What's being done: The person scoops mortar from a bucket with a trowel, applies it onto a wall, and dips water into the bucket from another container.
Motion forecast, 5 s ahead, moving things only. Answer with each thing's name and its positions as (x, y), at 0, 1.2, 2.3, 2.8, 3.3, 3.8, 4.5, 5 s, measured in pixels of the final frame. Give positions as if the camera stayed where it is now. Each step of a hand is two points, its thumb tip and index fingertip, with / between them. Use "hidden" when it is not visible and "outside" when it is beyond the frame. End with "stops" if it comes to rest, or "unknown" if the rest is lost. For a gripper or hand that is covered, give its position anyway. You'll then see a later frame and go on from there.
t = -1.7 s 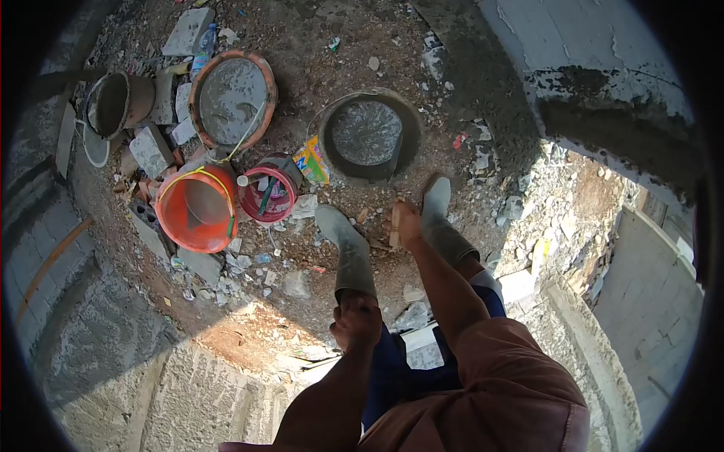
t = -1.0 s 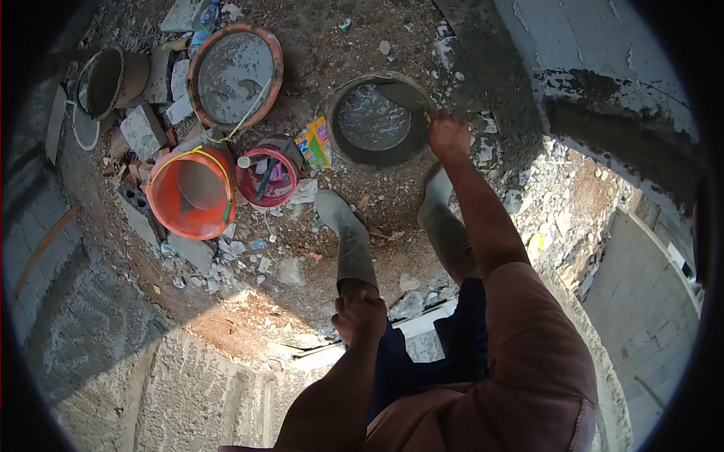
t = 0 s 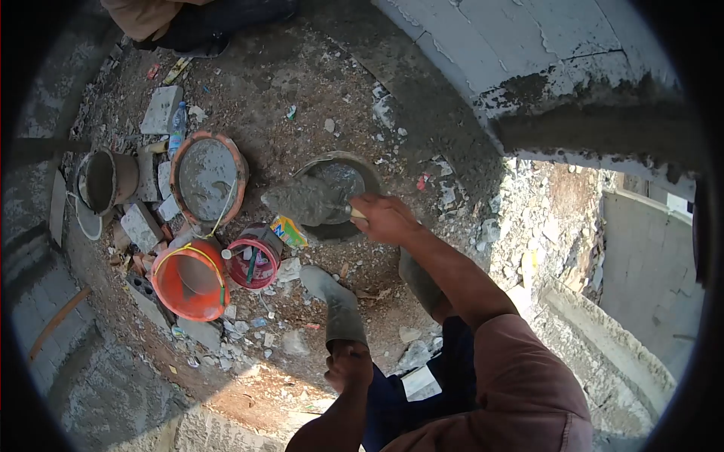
wooden-handled trowel: (311, 202) (337, 202) (344, 204) (542, 142) (448, 103) (499, 48) (340, 173) (351, 176)
right hand: (358, 221)/(355, 205) (354, 223)/(354, 216) (398, 214)/(396, 207) (554, 190)/(536, 192) (450, 160)/(461, 139) (499, 70)/(501, 62) (359, 192)/(359, 190) (372, 207)/(374, 202)

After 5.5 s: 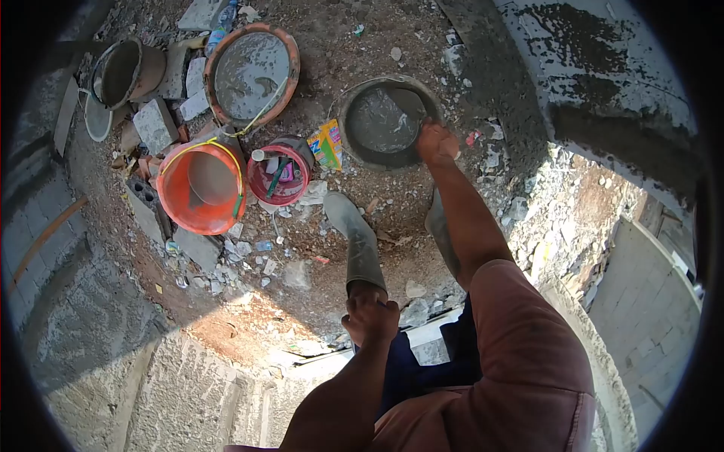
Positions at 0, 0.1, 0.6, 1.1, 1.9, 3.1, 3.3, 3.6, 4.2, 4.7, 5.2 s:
wooden-handled trowel: (409, 105) (404, 114) (411, 140) (453, 221) (448, 203) (473, 375) (529, 413) (688, 279) hidden (541, 411) hidden
dark grey mortar bucket: (390, 122) (390, 122) (390, 122) (390, 122) (391, 121) (548, 434) (582, 432) (558, 438) outside (542, 451) (533, 436)
left hand: (389, 304)/(372, 296) (389, 302)/(374, 293) (392, 304)/(379, 299) (384, 294)/(365, 291) (366, 155)/(362, 153) outside/(429, 448) outside outside outside outside outside
right hand: (421, 133)/(423, 127) (410, 139)/(411, 135) (426, 190)/(434, 171) (461, 274)/(458, 263) (462, 249)/(457, 245) (549, 361)/(546, 337) (583, 378)/(581, 361) (679, 302)/(668, 293) unknown

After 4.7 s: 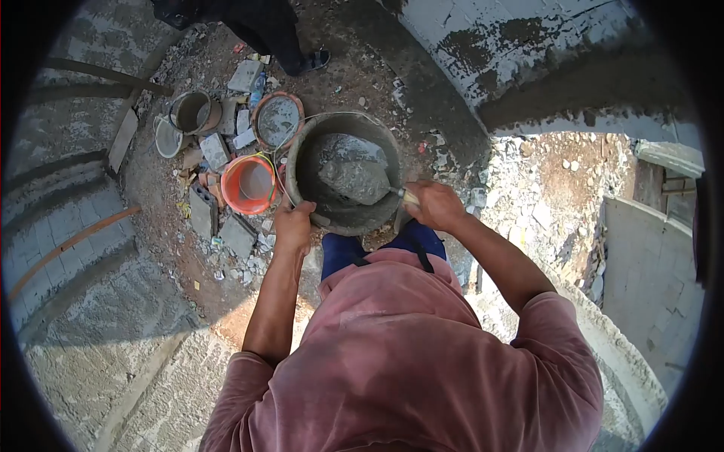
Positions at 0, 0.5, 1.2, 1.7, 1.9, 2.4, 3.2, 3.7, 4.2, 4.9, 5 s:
wooden-handled trowel: (362, 182) (567, 48) (404, 180) (519, 94) hidden (422, 143) (387, 163) hidden (356, 62) outside outside
dark grey mortar bucket: (345, 173) (382, 181) (427, 169) (407, 187) (391, 197) (404, 194) (392, 159) (297, 126) (328, 53) (341, 35) (336, 41)
left hand: (309, 203)/(307, 190) (319, 222)/(312, 206) (378, 197)/(365, 173) (340, 221)/(333, 204) (328, 227)/(322, 212) (352, 221)/(340, 202) (321, 205)/(315, 188) (271, 169)/(271, 161) (306, 110)/(300, 102) (302, 118)/(299, 113) (299, 123)/(296, 118)
right hand: (406, 206)/(407, 194) (586, 83)/(583, 87) (445, 193)/(443, 184) (549, 118)/(550, 124) unknown

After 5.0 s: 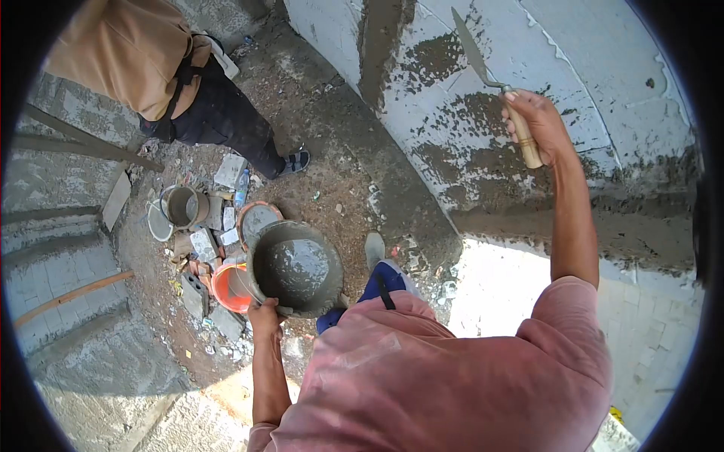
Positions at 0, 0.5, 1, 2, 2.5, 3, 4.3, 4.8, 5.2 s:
wooden-handled trowel: (474, 54) (318, 226) (299, 264) (319, 234) (299, 261) (403, 117) (445, 145) (294, 244) (284, 264)
dark grey mortar bucket: (295, 268) (297, 264) (290, 264) (298, 267) (288, 271) (278, 302) (275, 292) (278, 280) (275, 267)
left hand: (276, 301)/(272, 293) (274, 292)/(273, 284) (270, 302)/(267, 292) (276, 298)/(272, 284) (272, 308)/(264, 295) (265, 335)/(258, 323) (257, 322)/(251, 309) (256, 316)/(252, 299) (253, 311)/(244, 290)
right hand: (506, 94)/(502, 101) (358, 236)/(357, 231) (339, 274)/(339, 262) (352, 245)/(349, 238) (340, 268)/(338, 257) (389, 145)/(395, 148) (447, 178)/(447, 181) (328, 255)/(329, 249) (331, 277)/(329, 263)

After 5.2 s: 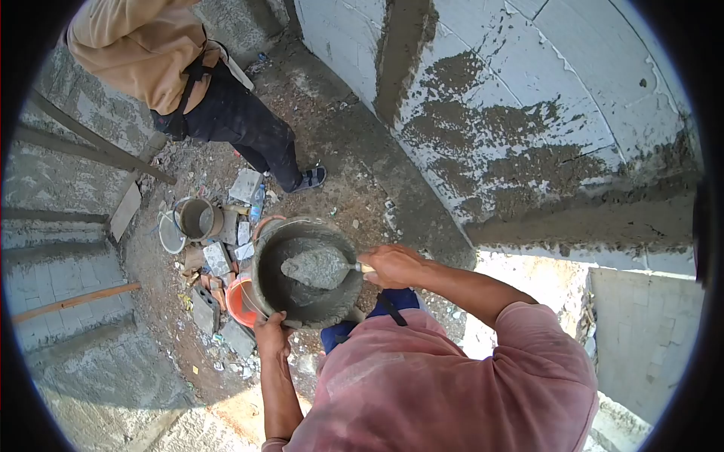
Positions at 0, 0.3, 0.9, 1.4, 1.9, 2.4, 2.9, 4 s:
wooden-handled trowel: (320, 268) (348, 220) (367, 187) (318, 313) hidden (350, 307) (367, 347) (351, 336)
dark grey mortar bucket: (307, 272) (299, 294) (305, 299) (311, 292) (294, 332) (305, 333) (361, 341) (348, 367)
left hand: (283, 317)/(273, 297) (284, 331)/(275, 317) (287, 338)/(281, 325) (281, 328)/(280, 313) (270, 356)/(262, 339) (282, 354)/(277, 334) (331, 370)/(324, 349) (322, 389)/(311, 364)
right hand: (368, 279)/(366, 266) (382, 228)/(384, 230) (422, 211)/(420, 197) (361, 324)/(359, 312) unknown

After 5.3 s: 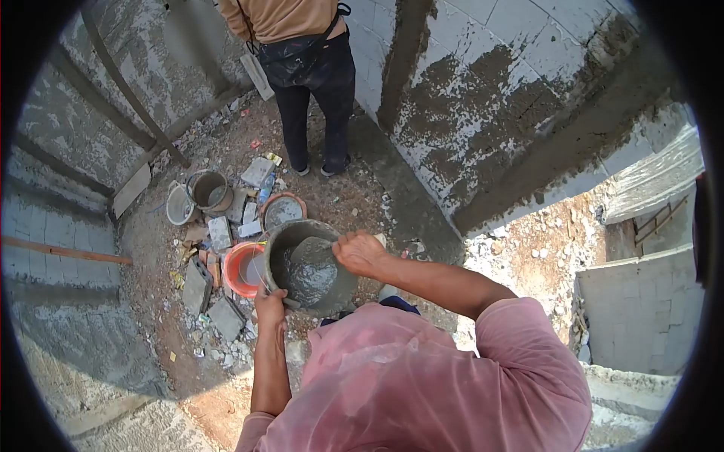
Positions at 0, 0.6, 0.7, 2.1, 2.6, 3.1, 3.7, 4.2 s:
wooden-handled trowel: (313, 251) (329, 239) (325, 252) (307, 287) (302, 288) (297, 289) (303, 248) (318, 269)
dark grey mortar bucket: (311, 267) (312, 267) (313, 265) (289, 280) (284, 282) (278, 283) (295, 270) (309, 264)
left hand: (284, 292)/(276, 271) (290, 290)/(279, 266) (293, 287)/(281, 262) (265, 308)/(257, 294) unknown
right hand: (343, 255)/(347, 252) (357, 244)/(359, 241) (355, 259)/(355, 257) (343, 284)/(346, 285) unknown

